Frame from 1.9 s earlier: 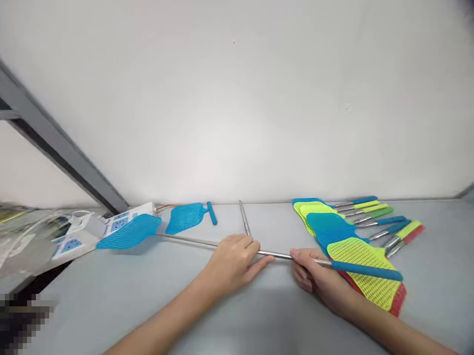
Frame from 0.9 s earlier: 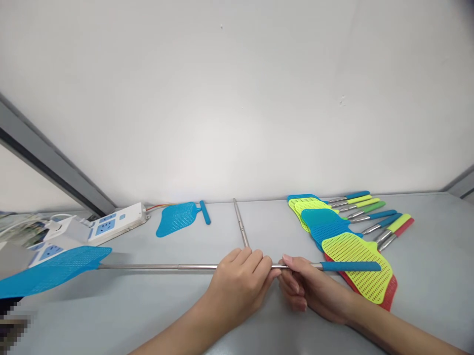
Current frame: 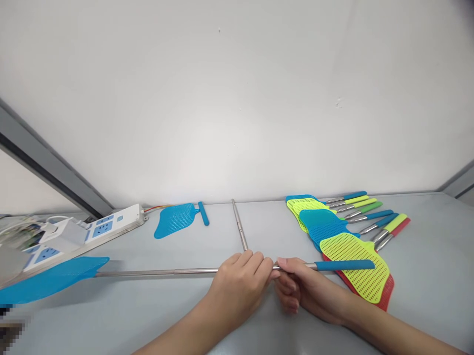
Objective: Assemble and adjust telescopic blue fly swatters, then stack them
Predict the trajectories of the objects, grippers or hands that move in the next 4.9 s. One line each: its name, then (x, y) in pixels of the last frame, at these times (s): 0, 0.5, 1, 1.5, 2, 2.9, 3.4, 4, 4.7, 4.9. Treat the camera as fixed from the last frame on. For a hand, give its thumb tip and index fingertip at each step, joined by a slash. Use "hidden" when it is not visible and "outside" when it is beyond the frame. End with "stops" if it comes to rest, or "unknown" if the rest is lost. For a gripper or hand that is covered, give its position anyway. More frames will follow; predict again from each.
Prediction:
blue telescopic fly swatter: (206, 270) (205, 268) (203, 264) (196, 269) (195, 270) (175, 265) (176, 264) (182, 264) (184, 270) (188, 267)
left hand: (271, 270)/(264, 279) (277, 273)/(261, 277) (276, 272)/(258, 275) (279, 284)/(256, 288) (272, 284)/(254, 292) (262, 281)/(236, 290) (259, 272)/(245, 287) (262, 270)/(247, 285) (265, 270)/(251, 283) (265, 271)/(253, 280)
right hand: (281, 255)/(295, 287) (280, 258)/(295, 284) (281, 259)/(291, 293) (292, 270)/(310, 300) (293, 273)/(317, 296) (300, 273)/(326, 297) (302, 261)/(326, 282) (303, 256)/(324, 276) (301, 249)/(319, 282) (294, 255)/(316, 283)

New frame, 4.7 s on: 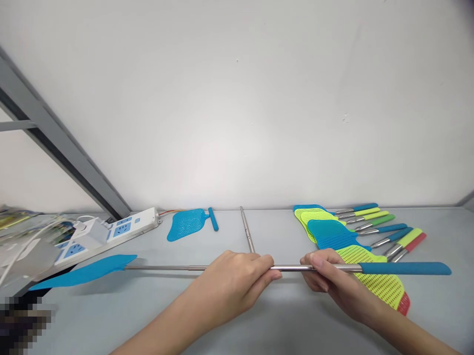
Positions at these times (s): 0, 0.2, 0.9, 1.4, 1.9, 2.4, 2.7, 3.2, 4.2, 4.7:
blue telescopic fly swatter: (200, 268) (203, 266) (210, 267) (217, 273) (219, 274) (219, 270) (218, 268) (213, 265) (199, 260) (195, 261)
left hand: (275, 273)/(261, 286) (275, 274)/(263, 283) (282, 281)/(265, 287) (285, 283)/(275, 290) (282, 281)/(273, 293) (288, 287)/(272, 295) (284, 282)/(269, 293) (280, 280)/(262, 291) (267, 269)/(247, 286) (266, 270)/(247, 281)
right hand: (310, 255)/(328, 290) (302, 261)/(325, 291) (300, 263)/(315, 298) (296, 266)/(314, 302) (295, 269)/(315, 302) (305, 274)/(331, 312) (308, 272)/(334, 309) (311, 271)/(337, 306) (315, 266)/(342, 295) (324, 262)/(345, 281)

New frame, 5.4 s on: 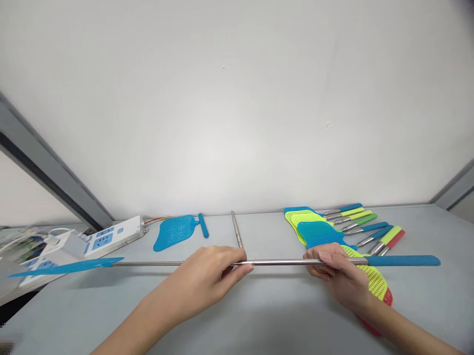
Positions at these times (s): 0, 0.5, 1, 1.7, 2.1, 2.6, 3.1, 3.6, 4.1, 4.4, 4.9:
blue telescopic fly swatter: (179, 263) (179, 263) (179, 262) (187, 265) (193, 266) (204, 274) (205, 276) (203, 282) (202, 275) (203, 277) (205, 278)
left hand: (250, 266)/(232, 283) (250, 267)/(232, 282) (249, 264)/(235, 278) (255, 267)/(241, 281) (257, 268)/(246, 282) (271, 272)/(260, 287) (272, 276)/(260, 287) (273, 276)/(257, 293) (270, 273)/(254, 286) (268, 275)/(256, 288) (274, 278)/(259, 286)
right hand: (322, 255)/(340, 273) (319, 258)/(332, 274) (315, 263)/(324, 273) (307, 264)/(317, 274) (306, 263)/(320, 284) (302, 266)/(312, 290) (298, 272)/(306, 294) (297, 271)/(304, 299) (295, 257)/(300, 292) (292, 260)/(299, 297) (290, 263)/(310, 291)

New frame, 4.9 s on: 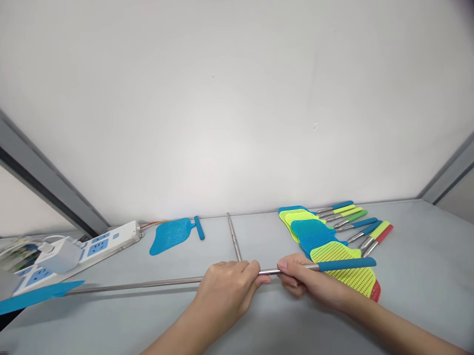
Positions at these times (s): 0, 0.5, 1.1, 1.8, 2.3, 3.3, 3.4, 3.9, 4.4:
blue telescopic fly swatter: (198, 280) (191, 277) (182, 274) (176, 274) (177, 275) (178, 278) (177, 278) (178, 277) (177, 272)
left hand: (264, 277)/(250, 285) (259, 278)/(243, 285) (250, 275)/(234, 286) (248, 273)/(229, 288) (249, 273)/(231, 287) (251, 278)/(232, 286) (251, 277)/(233, 287) (250, 276)/(234, 285) (248, 272)/(229, 280)
right hand: (279, 262)/(298, 288) (284, 263)/(306, 282) (287, 262)/(312, 287) (289, 262)/(312, 288) (287, 263)/(308, 286) (287, 266)/(306, 285) (288, 265)/(305, 286) (285, 264)/(297, 286) (285, 260)/(299, 284)

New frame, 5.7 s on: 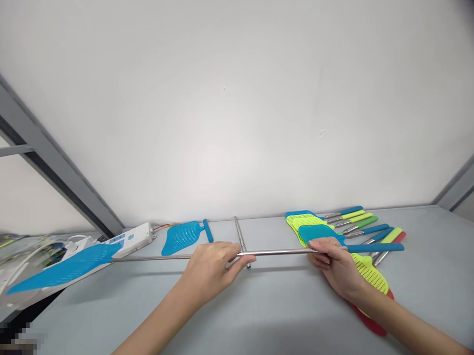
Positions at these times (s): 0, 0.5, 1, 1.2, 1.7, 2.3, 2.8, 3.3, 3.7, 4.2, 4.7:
blue telescopic fly swatter: (187, 257) (193, 266) (201, 254) (197, 252) (206, 259) (179, 318) (180, 319) (181, 300) (187, 292) (191, 292) (193, 292)
left hand: (250, 257)/(230, 270) (257, 267)/(241, 276) (259, 272)/(250, 275) (246, 266)/(249, 268) (294, 339)/(289, 311) (285, 305)/(287, 341) (284, 293)/(287, 345) (284, 292)/(276, 334) (284, 296)/(264, 311) (281, 299)/(261, 308) (278, 296)/(258, 308)
right hand: (311, 243)/(333, 259) (325, 243)/(347, 269) (342, 260)/(362, 289) (337, 266)/(354, 302) (304, 265)/(315, 305) (293, 291)/(303, 343) (287, 299)/(303, 341) (288, 295)/(305, 337) (292, 291)/(316, 321) (299, 295)/(323, 325) (303, 295)/(330, 321)

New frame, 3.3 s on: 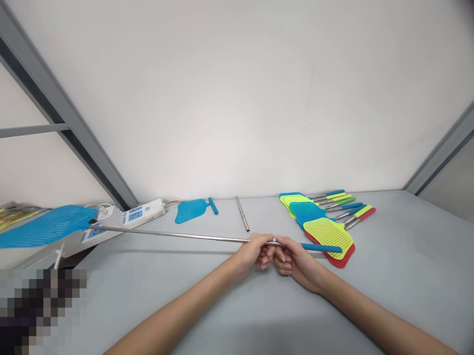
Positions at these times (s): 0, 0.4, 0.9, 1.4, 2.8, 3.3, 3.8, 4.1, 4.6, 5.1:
blue telescopic fly swatter: (204, 238) (208, 233) (211, 232) (213, 231) (215, 228) (217, 228) (217, 226) (214, 228) (211, 234) (212, 235)
left hand: (275, 235)/(269, 256) (275, 236)/(262, 244) (273, 237)/(259, 241) (271, 234)/(258, 240) (266, 231)/(253, 238) (264, 230)/(250, 236) (265, 228)/(251, 236) (273, 229)/(259, 241) (281, 238)/(272, 256) (279, 240)/(276, 259)
right hand: (278, 236)/(287, 259) (280, 233)/(295, 250) (285, 234)/(299, 250) (288, 234)/(304, 248) (294, 233)/(309, 247) (297, 232)/(312, 247) (297, 231)/(312, 245) (295, 230)/(308, 249) (287, 239)/(297, 259) (285, 241)/(296, 263)

